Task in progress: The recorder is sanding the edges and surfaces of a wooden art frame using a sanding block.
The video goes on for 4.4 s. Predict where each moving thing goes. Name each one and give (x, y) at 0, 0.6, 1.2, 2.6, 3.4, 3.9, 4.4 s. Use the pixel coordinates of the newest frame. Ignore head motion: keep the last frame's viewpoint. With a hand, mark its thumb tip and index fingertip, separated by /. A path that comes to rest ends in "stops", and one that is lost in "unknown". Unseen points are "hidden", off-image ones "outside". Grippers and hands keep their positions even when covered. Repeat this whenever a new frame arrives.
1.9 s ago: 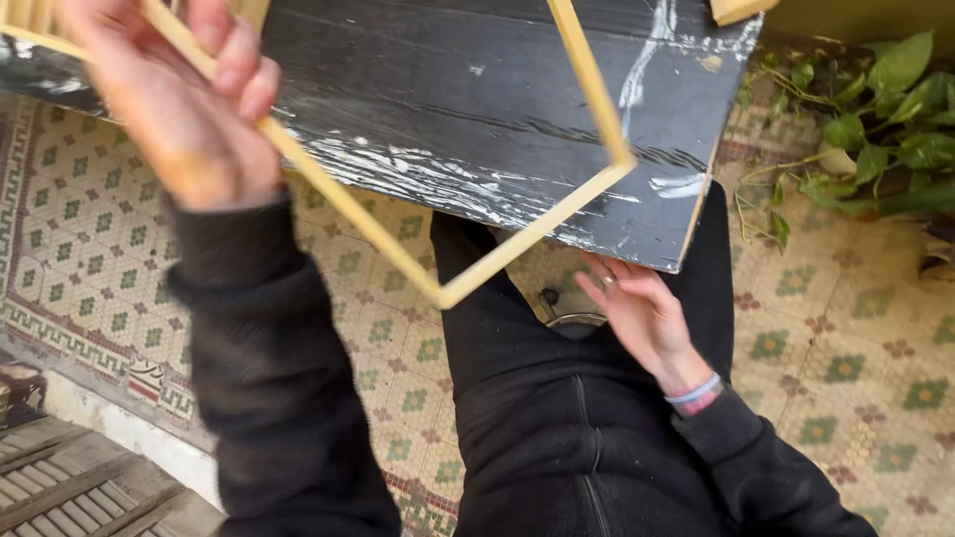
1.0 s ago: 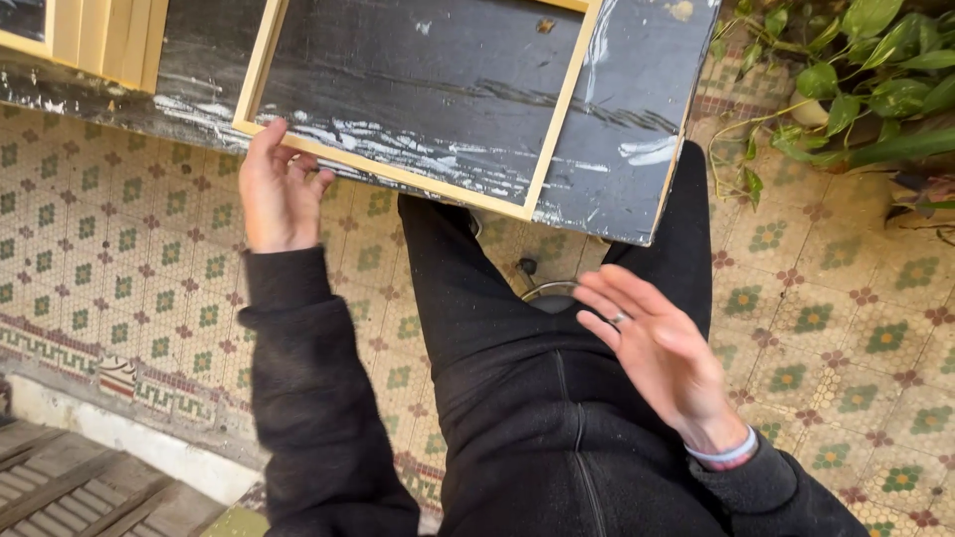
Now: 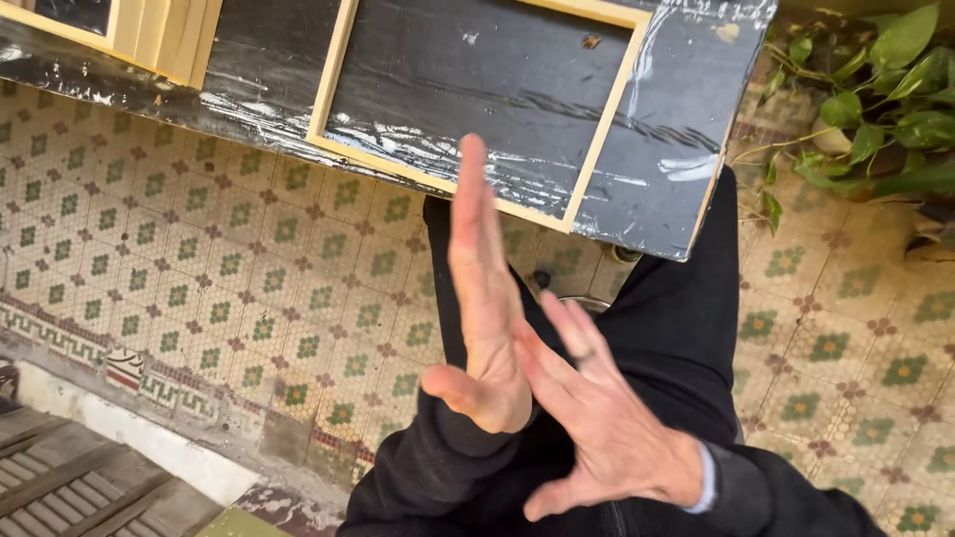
left hand: (425, 366)/(468, 171) (342, 379)/(372, 205) (312, 380)/(353, 214) (349, 342)/(415, 210) (308, 343)/(406, 185) (390, 303)/(449, 196) (509, 296)/(518, 250)
right hand: (528, 518)/(521, 341) (499, 519)/(480, 329) (471, 482)/(460, 312) (466, 492)/(470, 315) (480, 453)/(486, 333) (468, 485)/(465, 322) (789, 23)/(777, 36)

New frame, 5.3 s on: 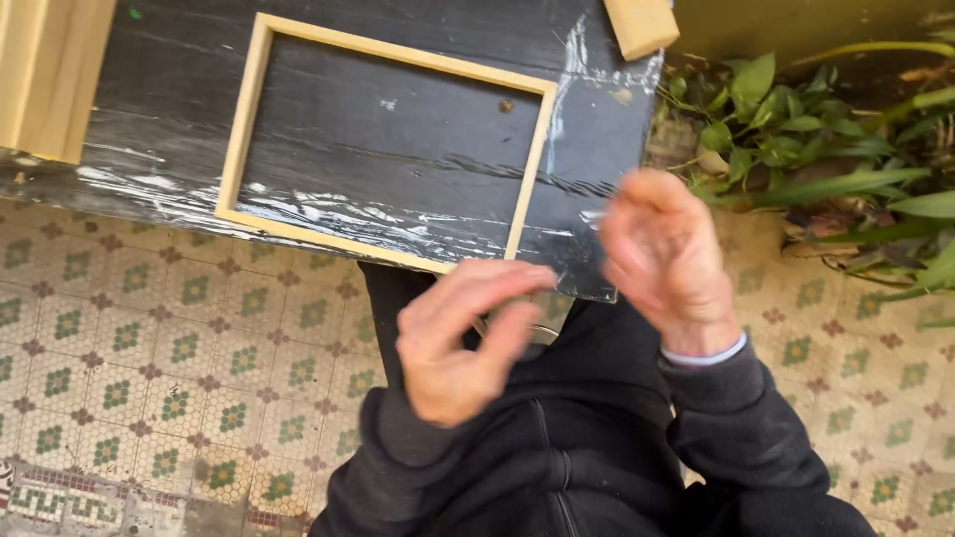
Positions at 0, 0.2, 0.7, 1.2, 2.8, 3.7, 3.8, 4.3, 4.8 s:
light wooden rectangular frame: (388, 146) (388, 146) (388, 146) (388, 146) (401, 152) (387, 155) (390, 168) stops
yellow sanding block: (640, 21) (640, 21) (640, 21) (640, 21) (570, 109) (467, 218) (443, 210) (454, 205) (468, 199)
left hand: (536, 310)/(537, 274) (684, 339)/(708, 288) (686, 371)/(701, 330) (499, 344)/(500, 360) (472, 267)/(477, 243) (498, 279)/(467, 241) (501, 284)/(471, 247) stops
right hand: (705, 249)/(650, 216) (655, 341)/(617, 203) (711, 369)/(687, 280) (720, 279)/(711, 264) (634, 126)/(631, 68) (572, 266)/(552, 225) (548, 261)/(524, 223) (559, 254)/(534, 214) (571, 247)/(554, 208)

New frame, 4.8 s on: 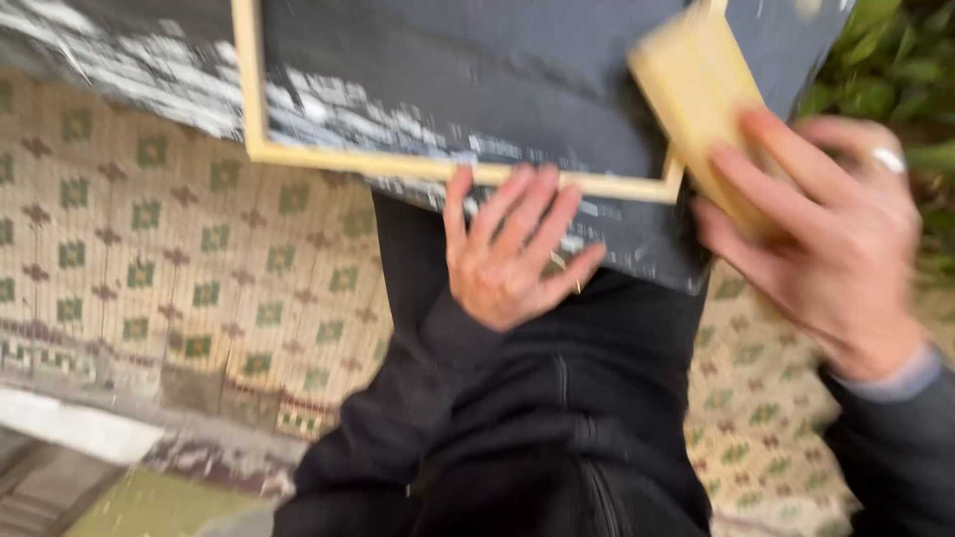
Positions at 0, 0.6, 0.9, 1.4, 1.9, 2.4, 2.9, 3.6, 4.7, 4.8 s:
light wooden rectangular frame: (477, 42) (482, 42) (477, 25) (469, 31) (469, 39) (476, 47) (477, 43) (474, 38) (484, 38) (477, 2)
yellow sanding block: (713, 127) (649, 175) (667, 194) (651, 196) (645, 179) (643, 156) (642, 136) (708, 121) (672, 114) (666, 180)
right hand: (713, 209)/(725, 152) (659, 269)/(653, 213) (681, 284)/(675, 228) (672, 287)/(662, 231) (670, 276)/(659, 218) (669, 250)/(661, 198) (666, 238)/(664, 189) (704, 200)/(720, 146) (673, 205)/(689, 157) (678, 270)/(683, 218)

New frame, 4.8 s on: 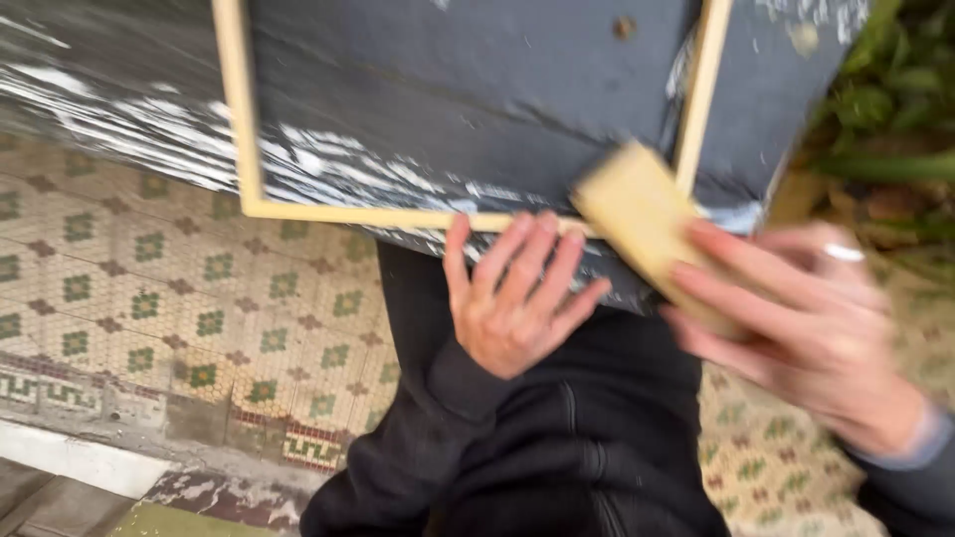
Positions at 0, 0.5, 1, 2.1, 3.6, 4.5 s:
yellow sanding block: (664, 239) (649, 251) (640, 216) (678, 220) (677, 241) (707, 170)
right hand: (680, 321)/(683, 272) (684, 341)/(672, 285) (666, 303)/(663, 255) (699, 299)/(703, 245) (714, 311)/(706, 270) (728, 243)/(731, 190)

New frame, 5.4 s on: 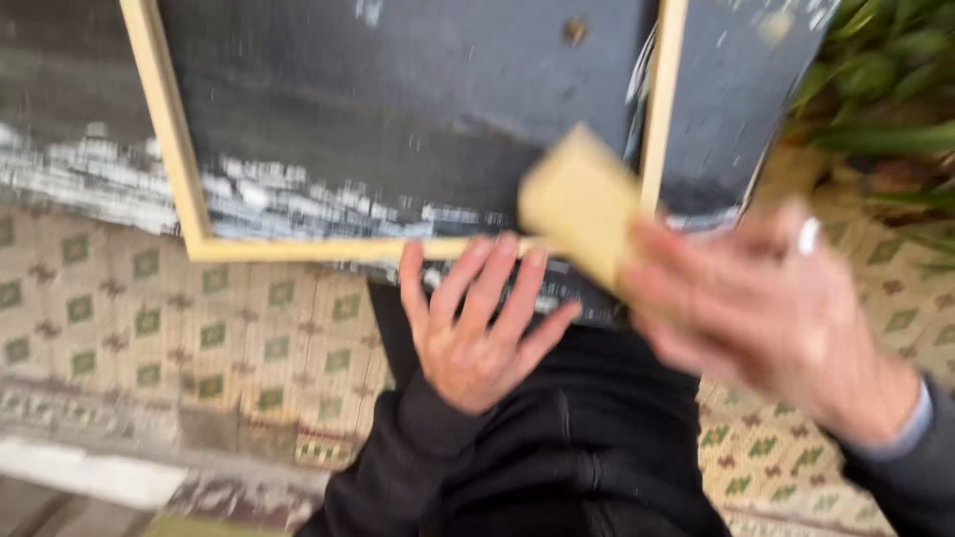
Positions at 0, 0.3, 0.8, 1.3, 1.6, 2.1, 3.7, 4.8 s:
light wooden rectangular frame: (410, 92) (408, 92) (396, 98) (403, 101) (402, 91) (408, 92) (450, 84) (482, 102)
yellow sanding block: (609, 231) (627, 254) (597, 237) (599, 213) (617, 260) (611, 240) (876, 319) (664, 242)
left hand: (568, 299)/(535, 255) (567, 298)/(533, 252) (562, 298)/(523, 252) (562, 299)/(526, 251) (561, 298)/(526, 250) (562, 295)/(531, 249) (714, 338)/(707, 247) (497, 289)/(510, 254)
right hand: (649, 329)/(634, 274) (674, 333)/(657, 286) (644, 321)/(624, 273) (646, 296)/(636, 249) (666, 316)/(647, 273) (666, 304)/(658, 260) outside/(927, 267) (666, 332)/(667, 271)

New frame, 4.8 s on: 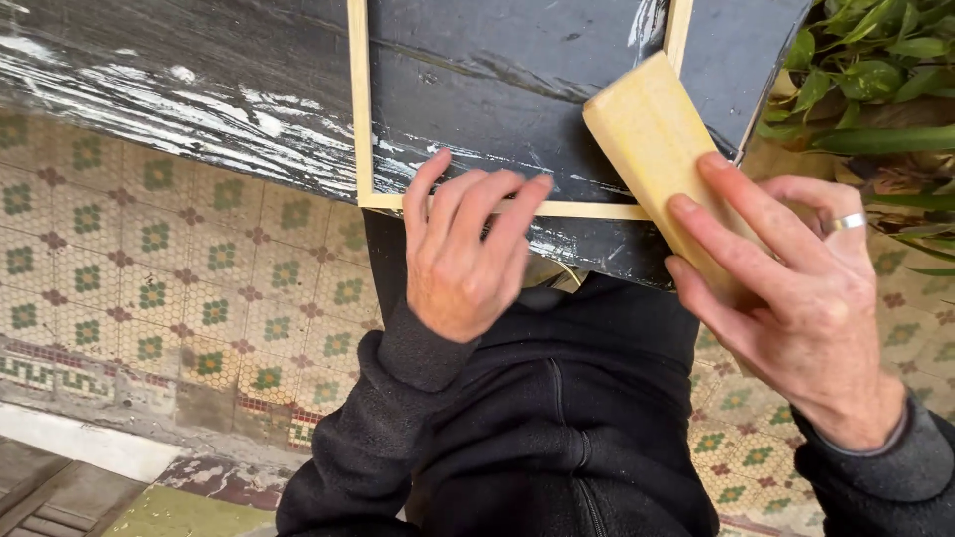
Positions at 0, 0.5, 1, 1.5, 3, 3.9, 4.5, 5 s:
light wooden rectangular frame: (519, 45) (516, 64) (523, 61) (517, 57) (522, 50) (525, 57) stops
yellow sanding block: (680, 182) (703, 166) (705, 180) (679, 193) (645, 214) (676, 147) (616, 165) (649, 134)
left hand: (519, 229)/(536, 188) (569, 263)/(552, 208) (543, 226)/(560, 213) (543, 232)/(558, 216) (547, 229)/(562, 218) (544, 234)/(556, 220) (545, 241)/(564, 223) (548, 238)/(564, 221)
right hand: (678, 273)/(683, 204) (684, 287)/(675, 221) (698, 289)/(682, 226) (683, 296)/(669, 237) (663, 283)/(656, 229) (686, 252)/(679, 201) (675, 248)/(670, 188) (679, 231)/(680, 179)

